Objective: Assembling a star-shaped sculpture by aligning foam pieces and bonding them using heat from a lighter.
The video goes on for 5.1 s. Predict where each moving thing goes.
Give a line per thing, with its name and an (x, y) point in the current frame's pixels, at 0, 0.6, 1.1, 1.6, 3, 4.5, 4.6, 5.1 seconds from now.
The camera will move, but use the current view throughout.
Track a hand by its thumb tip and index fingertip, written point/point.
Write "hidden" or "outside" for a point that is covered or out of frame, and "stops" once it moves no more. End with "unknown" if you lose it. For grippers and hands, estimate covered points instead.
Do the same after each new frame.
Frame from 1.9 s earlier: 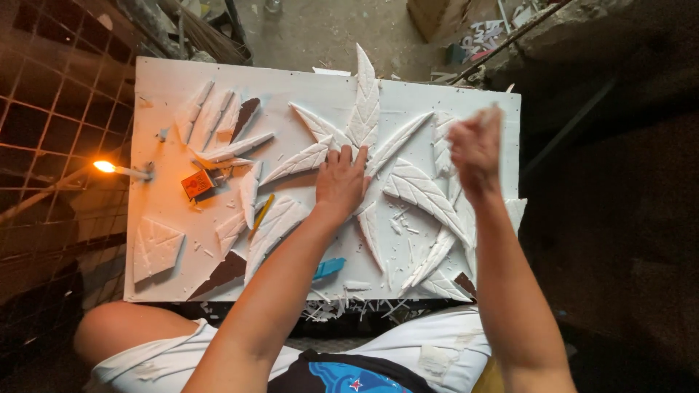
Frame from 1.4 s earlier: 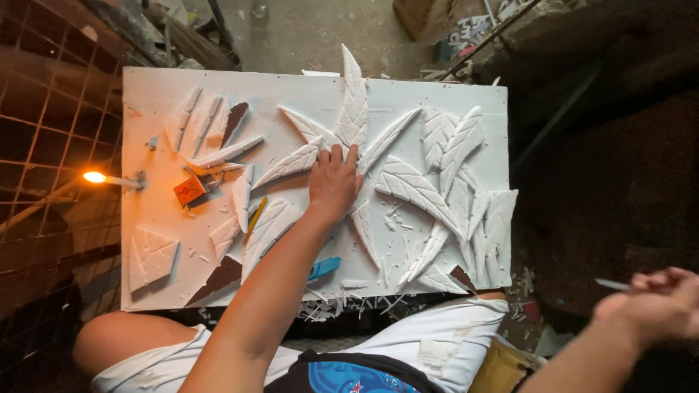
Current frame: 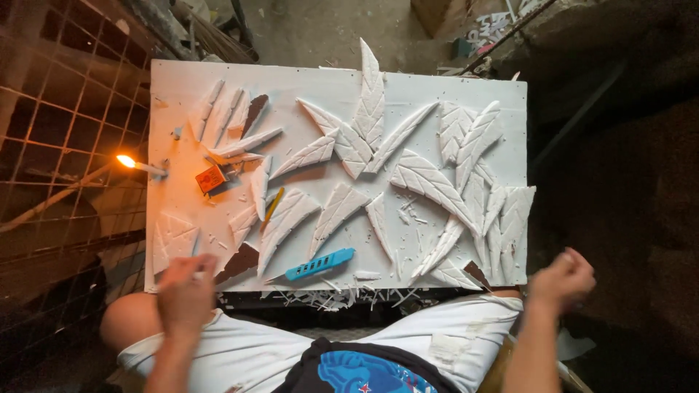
curved carved foam leaf: (308, 156) (308, 156) (308, 156) (311, 156) (329, 149) (337, 148) stops
wide curved carved foam leaf: (431, 183) (431, 183) (431, 183) (433, 180) (414, 150) (406, 150) stops
left hand: (213, 262)/(212, 259) (213, 253)/(209, 250) (219, 252)/(203, 247) (313, 173)/(311, 144) (331, 163)/(334, 140) (330, 195)/(332, 178) (343, 219)/(340, 198) (345, 214)/(339, 196)
right hand: (570, 258)/(570, 251) (541, 275)/(519, 294) (481, 204)/(490, 191) (428, 199)/(436, 178) (408, 176)/(411, 151) (394, 189)/(397, 171) (383, 207)/(387, 191) (381, 227)/(385, 206)

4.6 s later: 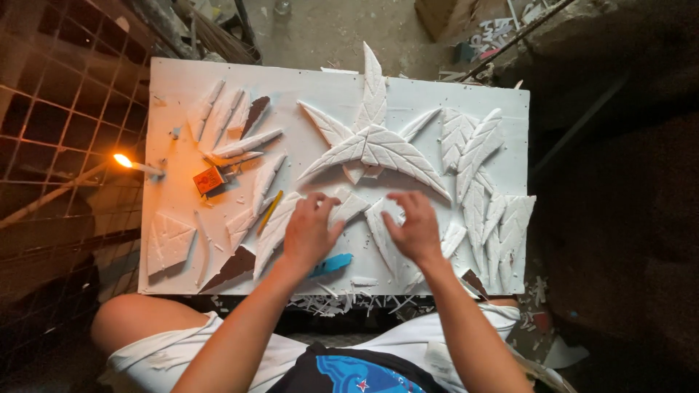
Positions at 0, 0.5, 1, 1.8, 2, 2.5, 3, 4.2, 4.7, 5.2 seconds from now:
wide curved carved foam leaf: (406, 156) (406, 156) (406, 156) (399, 150) (389, 145) (384, 144) (383, 144) (388, 145) stops
broad tapered foam leaf: (342, 212) (341, 208) (348, 185) (347, 181) (345, 186) (345, 186) (345, 186) (338, 182) stops
narrow pointed foam piece: (378, 227) (382, 224) (397, 207) (402, 164) (397, 156) (393, 152) (380, 140) stops
left hand: (340, 224)/(338, 203) (342, 219)/(336, 201) (354, 198)/(344, 180) (353, 189)/(341, 168) (340, 164)/(342, 140) (337, 156)/(344, 138) (340, 162)/(344, 141) (351, 190)/(331, 168) stops
right hand: (380, 213)/(386, 196) (378, 233)/(383, 212) (392, 217)/(402, 196) (393, 177)/(403, 142) (391, 171)/(394, 138) (385, 169)/(385, 137) (379, 161)/(366, 124) (372, 161)/(364, 126) stops

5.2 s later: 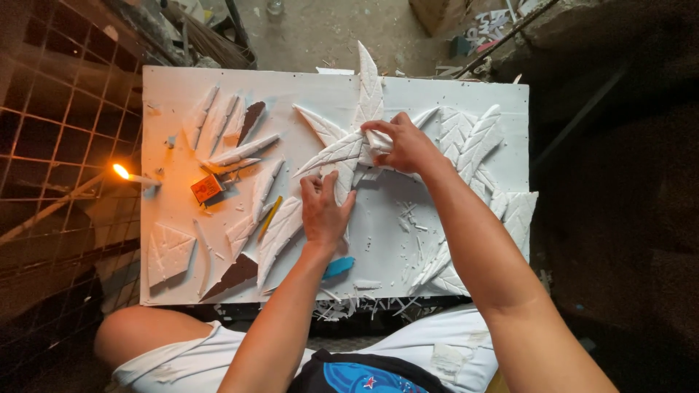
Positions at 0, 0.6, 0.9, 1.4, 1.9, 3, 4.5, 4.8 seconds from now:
wide curved carved foam leaf: (390, 151) (388, 151) (388, 153) (388, 150) (389, 150) (393, 146) (406, 156) (406, 156)
narrow pointed foam piece: (381, 143) (382, 142) (382, 144) (382, 142) (382, 143) (383, 140) (390, 184) (386, 191)
left hand: (353, 195)/(334, 175) (352, 198)/(335, 175) (344, 204)/(342, 185) (346, 198)/(344, 175) (351, 195)/(350, 168) (348, 194)/(350, 166) (343, 194)/(350, 151) (333, 196)/(347, 152)
right hand: (374, 164)/(365, 129) (375, 164)/(366, 128) (374, 164)/(366, 128) (374, 164)/(365, 128) (375, 164)/(366, 128) (376, 163)/(369, 121) (380, 193)/(397, 159) (376, 200)/(389, 180)

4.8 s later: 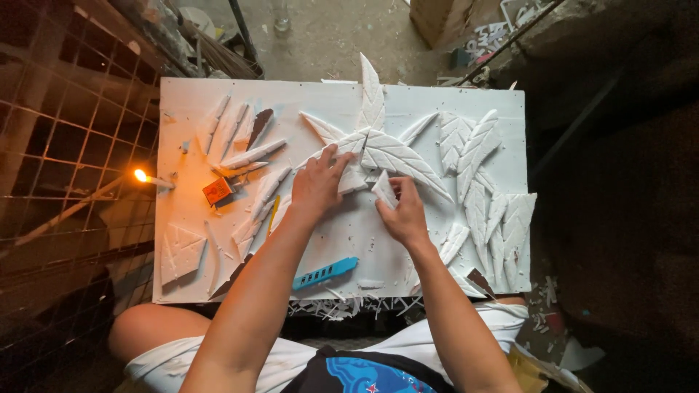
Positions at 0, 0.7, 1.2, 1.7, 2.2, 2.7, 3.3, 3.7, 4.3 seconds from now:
narrow pointed foam piece: (387, 193) (380, 196) (376, 196) (364, 198) (361, 195) (369, 191) (377, 190) stops
left hand: (336, 198)/(350, 156) (323, 195)/(349, 159) (323, 195)/(354, 160) (326, 189)/(355, 159) (325, 189)/(354, 158) (325, 190)/(354, 159) (327, 188)/(354, 160) (326, 189)/(353, 159) (325, 195)/(354, 157)
right hand: (377, 201)/(390, 183) (374, 203)/(382, 182) (366, 197)/(381, 187) (373, 192)/(382, 183) (373, 188)/(381, 184) (379, 190)/(373, 179) (375, 194)/(377, 178) (384, 175)/(388, 157) (380, 168)/(381, 141)

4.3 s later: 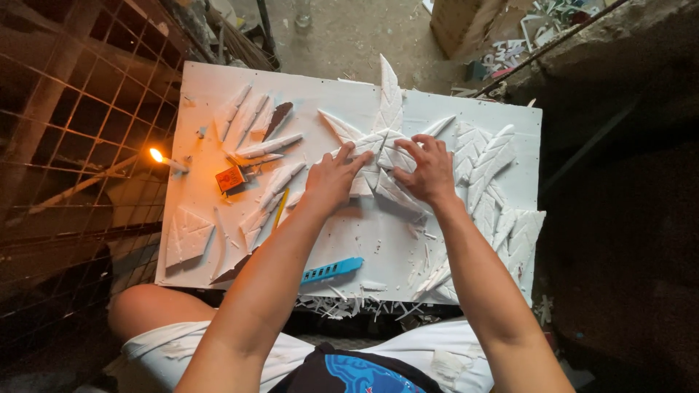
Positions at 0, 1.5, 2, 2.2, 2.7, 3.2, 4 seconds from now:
left hand: (337, 191)/(370, 156) (337, 196)/(364, 154) (339, 197)/(361, 155) (344, 195)/(359, 154) (349, 196)/(360, 153) (348, 194)/(361, 153) (362, 195)/(360, 173)
right hand: (394, 170)/(397, 143) (390, 171)/(396, 137) (384, 176)/(393, 139) (388, 172)/(393, 137) (391, 171)/(388, 135) (390, 171)/(379, 144) (390, 172)/(382, 146)

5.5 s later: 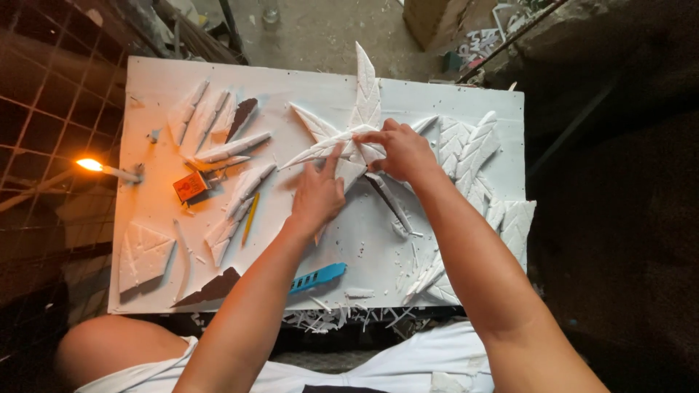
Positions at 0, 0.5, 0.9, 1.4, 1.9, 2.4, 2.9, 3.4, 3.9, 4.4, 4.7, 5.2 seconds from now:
left hand: (341, 182)/(340, 145) (341, 179)/(355, 157) (341, 180)/(353, 135) (339, 178)/(350, 129) (340, 180)/(330, 144) (341, 181)/(332, 150) (341, 178)/(334, 145) (341, 177)/(336, 148) (340, 174)/(338, 148) (339, 175)/(343, 146) (340, 176)/(338, 137) (341, 179)/(340, 136)
right hand: (369, 169)/(359, 141) (370, 168)/(359, 139) (370, 170)/(366, 113) (370, 169)/(359, 122) (370, 170)/(359, 125) (370, 168)/(359, 130) (371, 169)/(359, 123) (371, 169)/(361, 129) stops

